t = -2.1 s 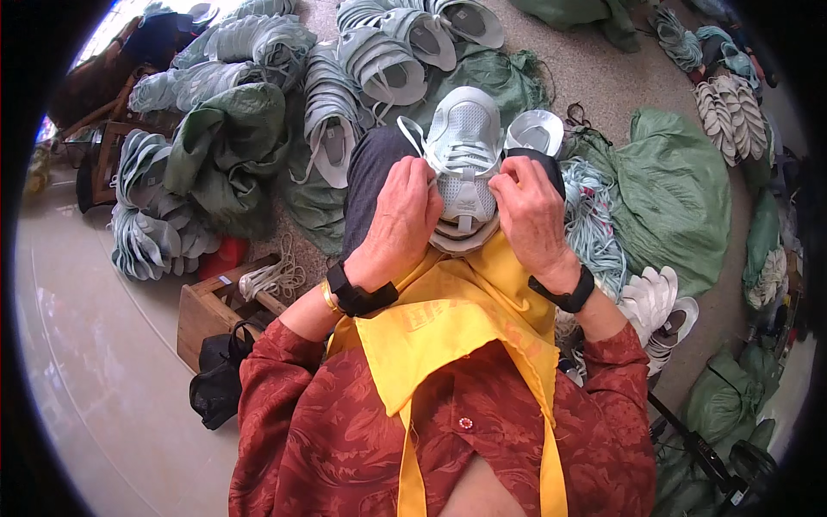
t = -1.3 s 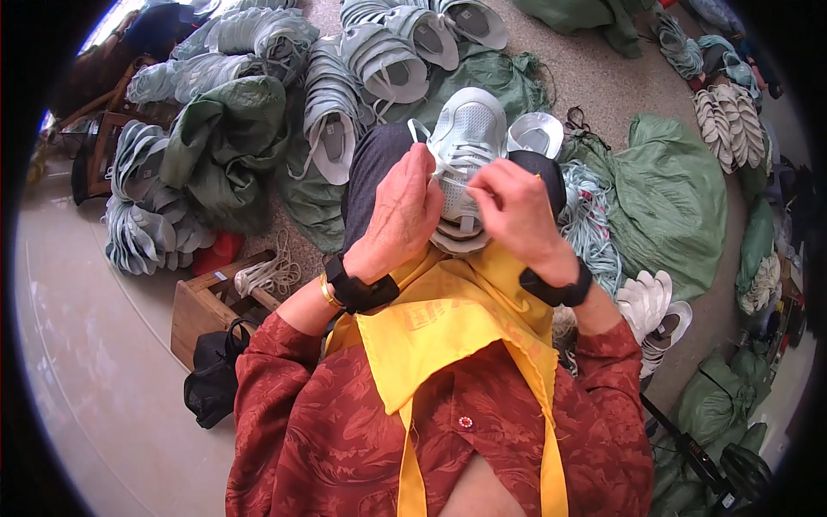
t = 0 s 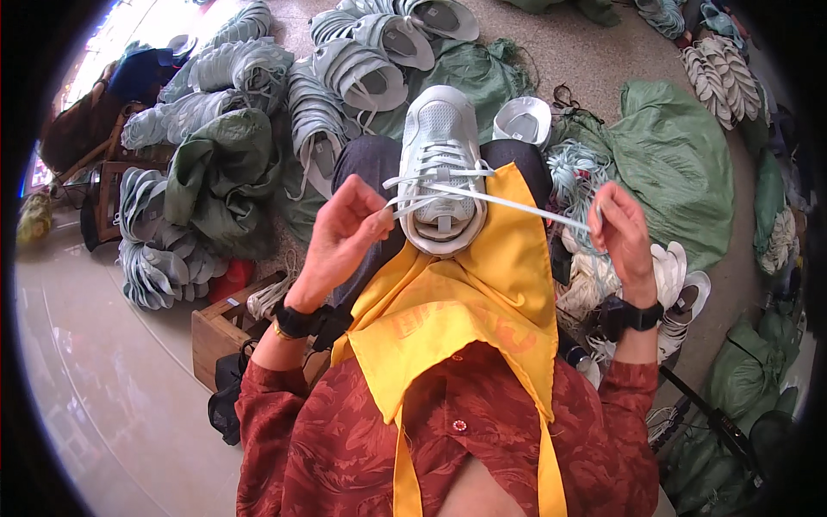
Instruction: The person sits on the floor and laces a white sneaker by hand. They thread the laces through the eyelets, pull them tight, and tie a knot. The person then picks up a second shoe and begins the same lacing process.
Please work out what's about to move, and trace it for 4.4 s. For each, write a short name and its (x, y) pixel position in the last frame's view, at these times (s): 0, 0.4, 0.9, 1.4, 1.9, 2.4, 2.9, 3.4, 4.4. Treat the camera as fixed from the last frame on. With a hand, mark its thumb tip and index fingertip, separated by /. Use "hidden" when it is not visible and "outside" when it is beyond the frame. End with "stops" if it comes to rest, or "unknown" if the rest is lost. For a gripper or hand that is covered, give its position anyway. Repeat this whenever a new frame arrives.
left hand: (388, 212)/(380, 212) (347, 216)/(333, 216) (401, 191)/(400, 184) (399, 168)/(392, 165) (410, 188)/(400, 187) (408, 178)/(396, 176) (406, 190)/(390, 177) (374, 195)/(359, 195) (387, 219)/(371, 215)
right hand: (606, 196)/(601, 209) (570, 240)/(575, 247) (489, 178)/(486, 163) (486, 201)/(490, 197) (488, 186)/(494, 180) (494, 169)/(503, 172) (491, 182)/(501, 182) (493, 180)/(497, 174) (513, 193)/(516, 184)

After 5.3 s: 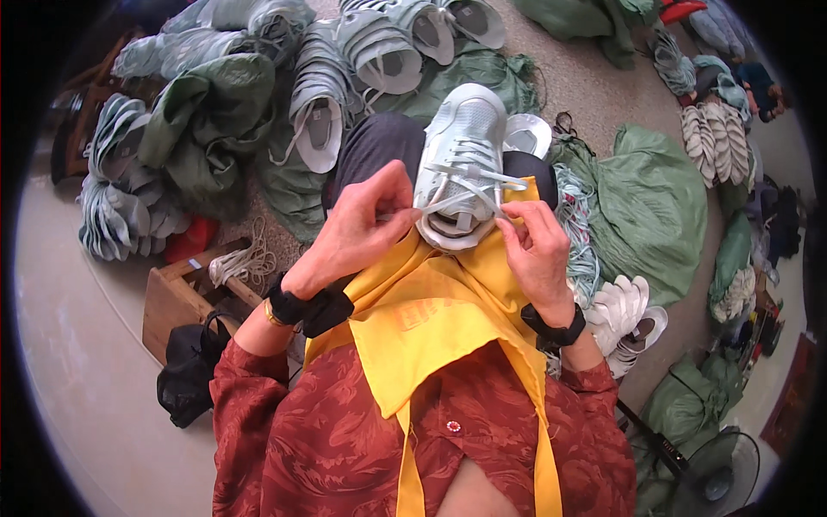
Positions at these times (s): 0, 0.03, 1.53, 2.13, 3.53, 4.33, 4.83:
left hand: (413, 213)/(399, 207) (412, 212)/(399, 206) (393, 190)/(387, 188) (316, 178)/(311, 175) (412, 193)/(403, 199) (417, 181)/(412, 181) (413, 175)/(410, 176)
right hand: (505, 223)/(509, 211) (505, 223)/(509, 211) (522, 219)/(527, 210) (571, 243)/(569, 234) (523, 202)/(516, 193) (496, 196)/(505, 191) (502, 210)/(517, 207)

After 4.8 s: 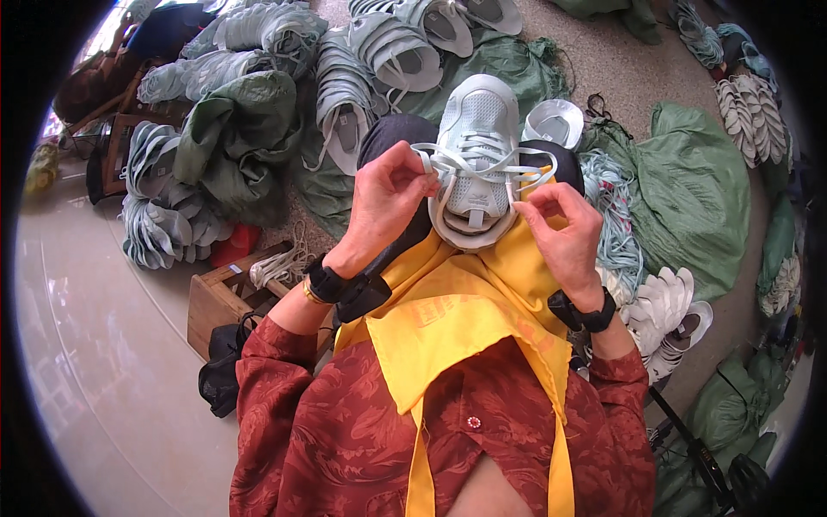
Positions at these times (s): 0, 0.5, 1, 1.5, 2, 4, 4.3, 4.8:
left hand: (426, 175)/(423, 176) (434, 178)/(424, 175) (435, 178)/(425, 177) (448, 192)/(434, 180) (437, 192)/(431, 181) (430, 196)/(425, 189) (434, 195)/(428, 186) (442, 177)/(429, 169)
right hand: (520, 204)/(536, 200) (518, 202)/(525, 190) (522, 203)/(520, 188) (517, 196)/(516, 191) (468, 228)/(466, 216) (449, 188)/(454, 183) (472, 219)/(478, 213) (502, 269)/(509, 262)

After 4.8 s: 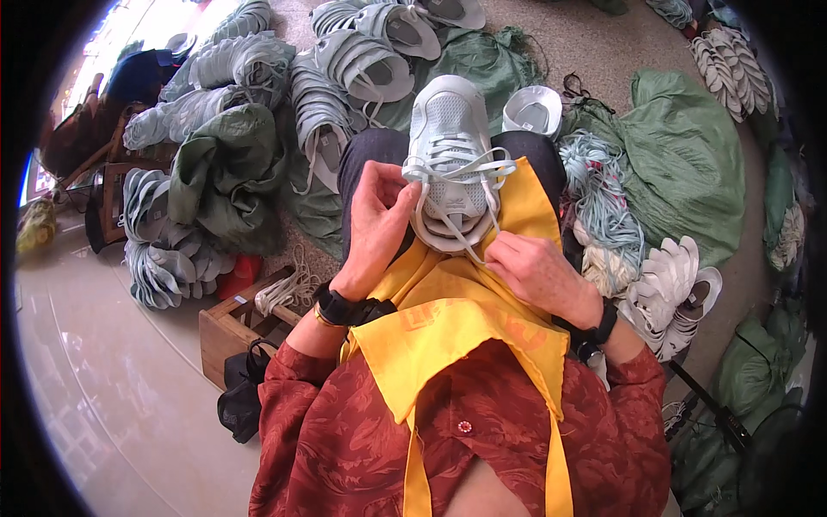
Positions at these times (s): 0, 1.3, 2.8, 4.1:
pale mesh sneaker upper: (452, 158) (450, 160) (434, 163) (418, 81)
pale flat shoelace: (454, 167) (450, 173) (374, 172) (327, 70)
left hand: (418, 185)/(405, 179) (403, 199)/(391, 193) (409, 235)/(398, 215) (382, 141)/(362, 99)
right hand: (492, 266)/(498, 259) (502, 199)/(497, 198) (489, 213)/(494, 199) (457, 195)/(458, 132)

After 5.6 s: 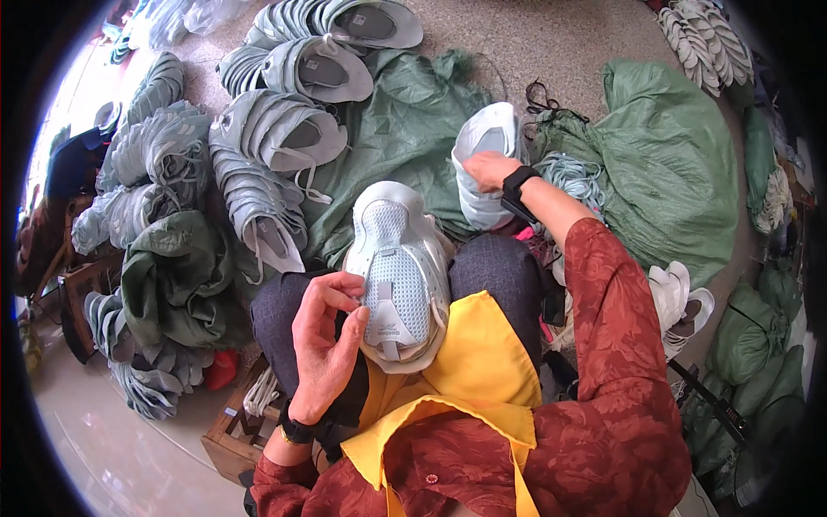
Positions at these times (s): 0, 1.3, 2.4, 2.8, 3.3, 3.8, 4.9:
stack of pale mesh sneaker uppers: (397, 278) (399, 277) (399, 266) (400, 287) (405, 283) (400, 292) (400, 305)
left hand: (367, 311)/(355, 308) (366, 300)/(358, 301) (375, 278)/(358, 258) (398, 315)/(358, 279) (429, 297)/(364, 268) (423, 297)/(362, 274) (375, 319)/(358, 304)
right hand: (479, 183)/(474, 172) (466, 191)/(467, 162) (437, 265)/(427, 211) (458, 305)/(438, 245) (461, 315)/(451, 279) (454, 333)/(442, 303) (539, 261)/(540, 261)

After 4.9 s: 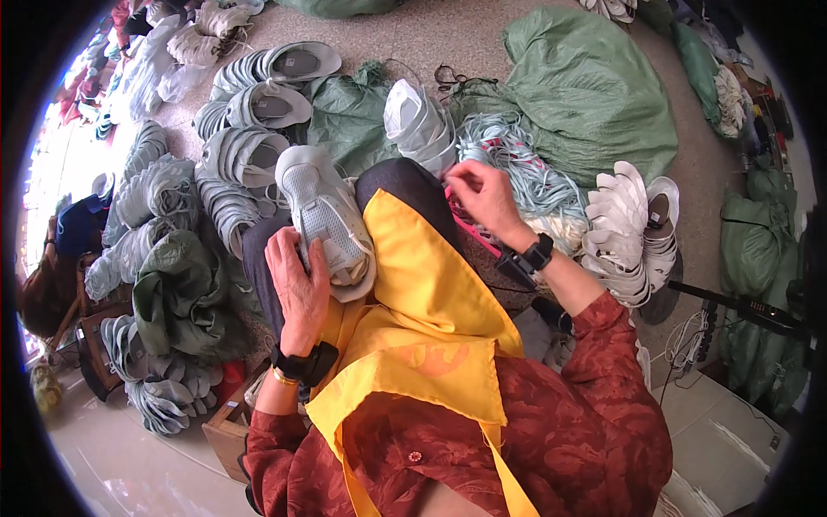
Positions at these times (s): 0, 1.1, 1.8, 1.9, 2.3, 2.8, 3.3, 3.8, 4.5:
pale flat shoelace: hidden (495, 128) (333, 202) (337, 198) (385, 186) (401, 208) (338, 218) (347, 213) (355, 193)
left hand: (314, 245)/(299, 234) (315, 245)/(300, 238) (311, 205)/(334, 185) (310, 207)/(335, 188) (274, 236)/(302, 242) (330, 248)/(332, 254) (321, 236)/(304, 236) (323, 228)/(304, 236) (324, 205)/(304, 211)
right hand: (450, 180)/(452, 181) (487, 104)/(489, 111) (337, 195)/(344, 192) (353, 186)/(360, 184) (515, 137)/(516, 139) (488, 138)/(487, 122) (351, 215)/(352, 208) (350, 212)/(352, 207) (342, 194)/(347, 188)

